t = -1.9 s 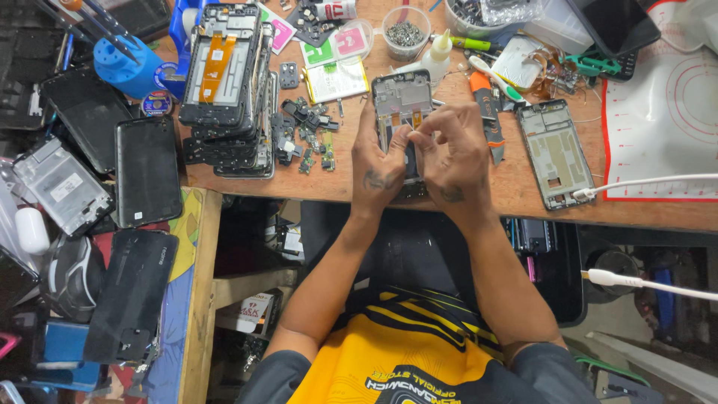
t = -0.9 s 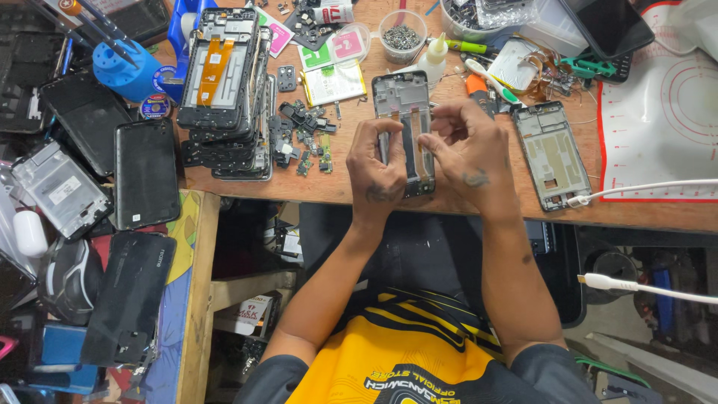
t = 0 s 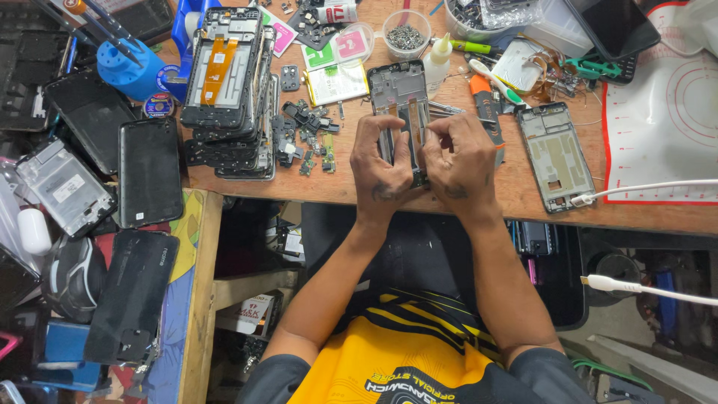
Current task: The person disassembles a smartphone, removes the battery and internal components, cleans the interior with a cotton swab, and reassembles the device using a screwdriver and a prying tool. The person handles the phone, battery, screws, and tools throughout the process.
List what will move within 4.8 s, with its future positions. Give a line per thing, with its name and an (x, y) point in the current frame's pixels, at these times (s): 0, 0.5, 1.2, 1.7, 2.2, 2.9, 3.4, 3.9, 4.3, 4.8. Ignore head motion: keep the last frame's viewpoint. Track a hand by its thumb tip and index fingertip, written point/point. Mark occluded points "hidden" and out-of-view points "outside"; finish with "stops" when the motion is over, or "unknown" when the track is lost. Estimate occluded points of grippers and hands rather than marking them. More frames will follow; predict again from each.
opened smartphone chassis: (402, 121) (394, 114) (387, 117) (397, 111) (392, 110) (389, 112) (392, 113) (390, 103) (397, 120) (398, 127)
orange flex ribbon cable: (416, 132) (408, 117) (403, 121) hidden hidden (406, 122) (409, 123) (404, 108) (408, 115) (411, 135)
left hand: (401, 137)/(397, 123) (400, 134)/(397, 127) (395, 121)/(391, 137) (413, 146)/(405, 121) (409, 141)/(401, 121) (408, 143)/(401, 119) (407, 147)/(403, 122) (406, 143)/(400, 121) (400, 129)/(391, 128) (396, 137)/(390, 127)
right hand: (431, 132)/(433, 129) (417, 143)/(418, 136) (409, 149)/(415, 131) (432, 132)/(437, 131) (425, 132)/(428, 132) (420, 140)/(432, 122) (419, 146)/(431, 135) (410, 147)/(420, 125) (404, 167)/(418, 134) (443, 152)/(451, 142)

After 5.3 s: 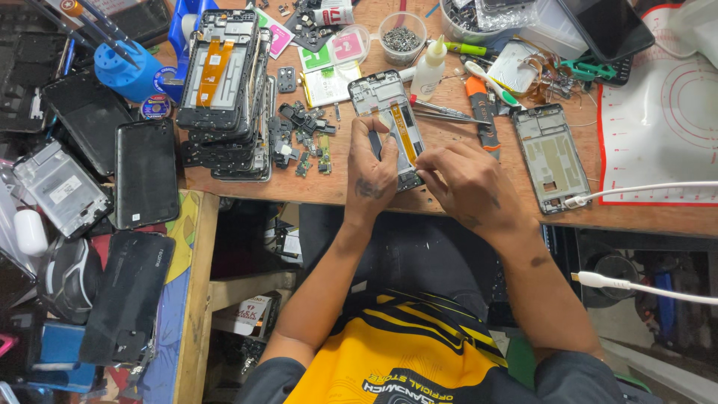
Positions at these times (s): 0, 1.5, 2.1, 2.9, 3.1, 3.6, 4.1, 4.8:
opened smartphone chassis: (388, 130) (402, 142) (398, 139) (398, 142) (397, 142) (401, 141) (388, 137) (378, 148)
orange flex ribbon cable: (404, 136) (415, 154) (419, 155) (463, 159) (488, 108) (478, 76) stops
left hand: (389, 136)/(383, 129) (393, 152)/(392, 127) (391, 148)/(389, 124) (391, 150)/(377, 97) (390, 154)/(361, 96) (386, 140)/(375, 104) (375, 133)/(368, 108) (375, 146)/(356, 111)
right hand: (418, 174)/(423, 164) (412, 127)/(413, 111) (432, 126)/(439, 122) (481, 121)/(487, 113) (521, 92)/(526, 92) (470, 117)/(479, 106) (439, 167)/(431, 147) (455, 121)/(458, 107)

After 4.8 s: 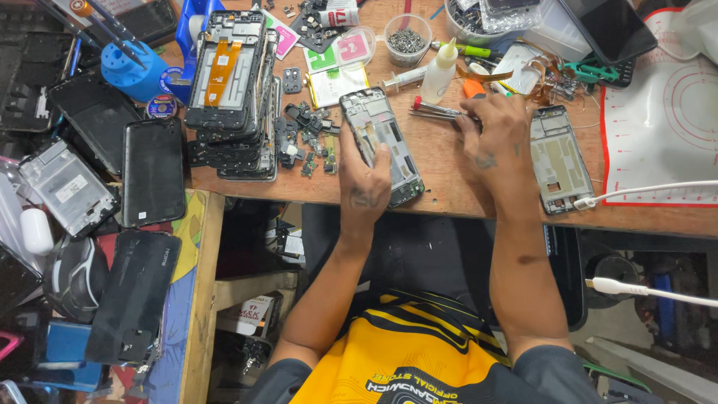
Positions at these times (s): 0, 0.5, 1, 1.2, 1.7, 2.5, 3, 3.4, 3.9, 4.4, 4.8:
red-capped precision screwdriver: (441, 110) (437, 114) (441, 109) (478, 114) (427, 164) (417, 164) (406, 167) (406, 168) (417, 154) (416, 169) (417, 168)
left hand: (379, 145)/(360, 110) (384, 152)/(356, 114) (389, 192)/(381, 159) (398, 203)/(397, 168) (399, 190)/(399, 165) (401, 189)/(404, 167) (402, 186)/(402, 166) (405, 188)/(402, 170) (402, 188)/(400, 165) (409, 185)/(404, 178) (411, 185)/(404, 173)
right hand: (458, 121)/(461, 106) (447, 125)/(451, 114) (448, 117)/(451, 106) (459, 122)/(472, 112) (423, 170)/(448, 145) (412, 170)/(434, 144) (404, 175)/(414, 145) (403, 176)/(416, 145) (416, 170)/(429, 134) (415, 180)/(433, 148) (413, 178)/(432, 145)

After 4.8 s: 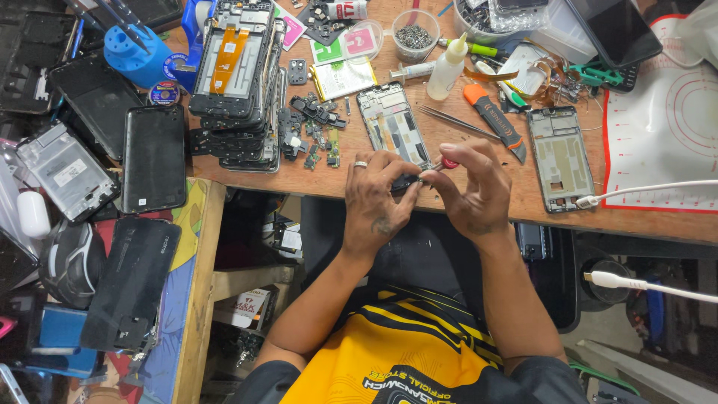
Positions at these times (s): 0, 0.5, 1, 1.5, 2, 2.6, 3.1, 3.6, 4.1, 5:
red-capped precision screwdriver: (443, 165) (452, 154) (458, 159) (463, 162) (469, 161) (465, 160) (452, 161) (440, 163) (428, 169) (419, 171)
left hand: (422, 184)/(416, 171) (422, 187)/(415, 172) (419, 186)/(416, 179) (415, 179)/(415, 173) (353, 127)/(344, 133) (410, 19)/(408, 18) (411, 185)/(415, 164) (410, 188)/(413, 168) stops
right hand: (426, 177)/(447, 144) (444, 163)/(469, 129) (449, 169)/(475, 136) (455, 171)/(482, 138) (459, 168)/(488, 137) (452, 169)/(478, 140) (442, 172)/(466, 142) (432, 176)/(451, 145) (419, 173)/(429, 151) (414, 179)/(416, 156)

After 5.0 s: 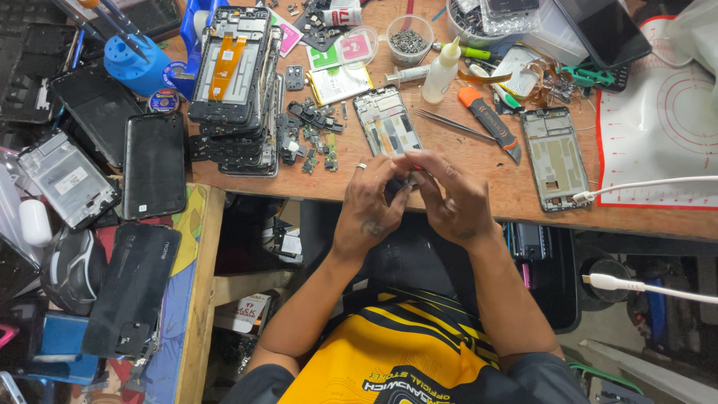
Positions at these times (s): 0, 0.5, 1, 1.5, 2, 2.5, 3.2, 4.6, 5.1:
opened smartphone chassis: (392, 138) (392, 138) (392, 138) (394, 137) (393, 138) (391, 139) (394, 139) (409, 145) (409, 145)
red-capped precision screwdriver: (414, 172) (418, 171) (421, 169) (441, 155) (451, 156) (455, 159) (461, 159) (476, 147) (444, 150)
left hand: (409, 187)/(407, 170) (411, 187)/(408, 171) (412, 186)/(409, 171) (409, 188)/(409, 170) (411, 188)/(409, 180) (408, 182)/(405, 178) (410, 188)/(405, 184) (405, 115)/(396, 108) (409, 23)/(407, 10)
right hand: (409, 179)/(410, 157) (407, 179)/(413, 159) (414, 174)/(420, 152) (430, 166)/(448, 132) (440, 164)/(461, 132) (444, 169)/(465, 138) (451, 167)/(474, 136) (460, 152)/(473, 128) (437, 155)/(439, 139)

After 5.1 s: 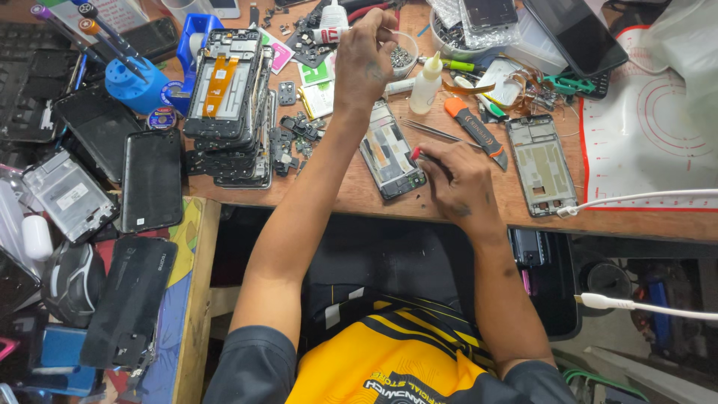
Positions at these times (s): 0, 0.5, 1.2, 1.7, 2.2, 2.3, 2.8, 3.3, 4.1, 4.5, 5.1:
red-capped precision screwdriver: (418, 155) (423, 140) (440, 156) stops
left hand: (394, 38)/(391, 26) (375, 142)/(379, 130) (376, 167)/(380, 159) (381, 172)/(382, 163) (384, 171)/(383, 165) stops
right hand: (423, 162)/(424, 146) (433, 156)/(429, 142) (401, 191)/(415, 178) (387, 202)/(414, 179) (388, 206)/(415, 184) (390, 205)/(416, 185) (394, 202)/(422, 178) (395, 200)/(423, 179) (395, 197)/(423, 183) (407, 205)/(438, 175) (398, 202)/(426, 180)

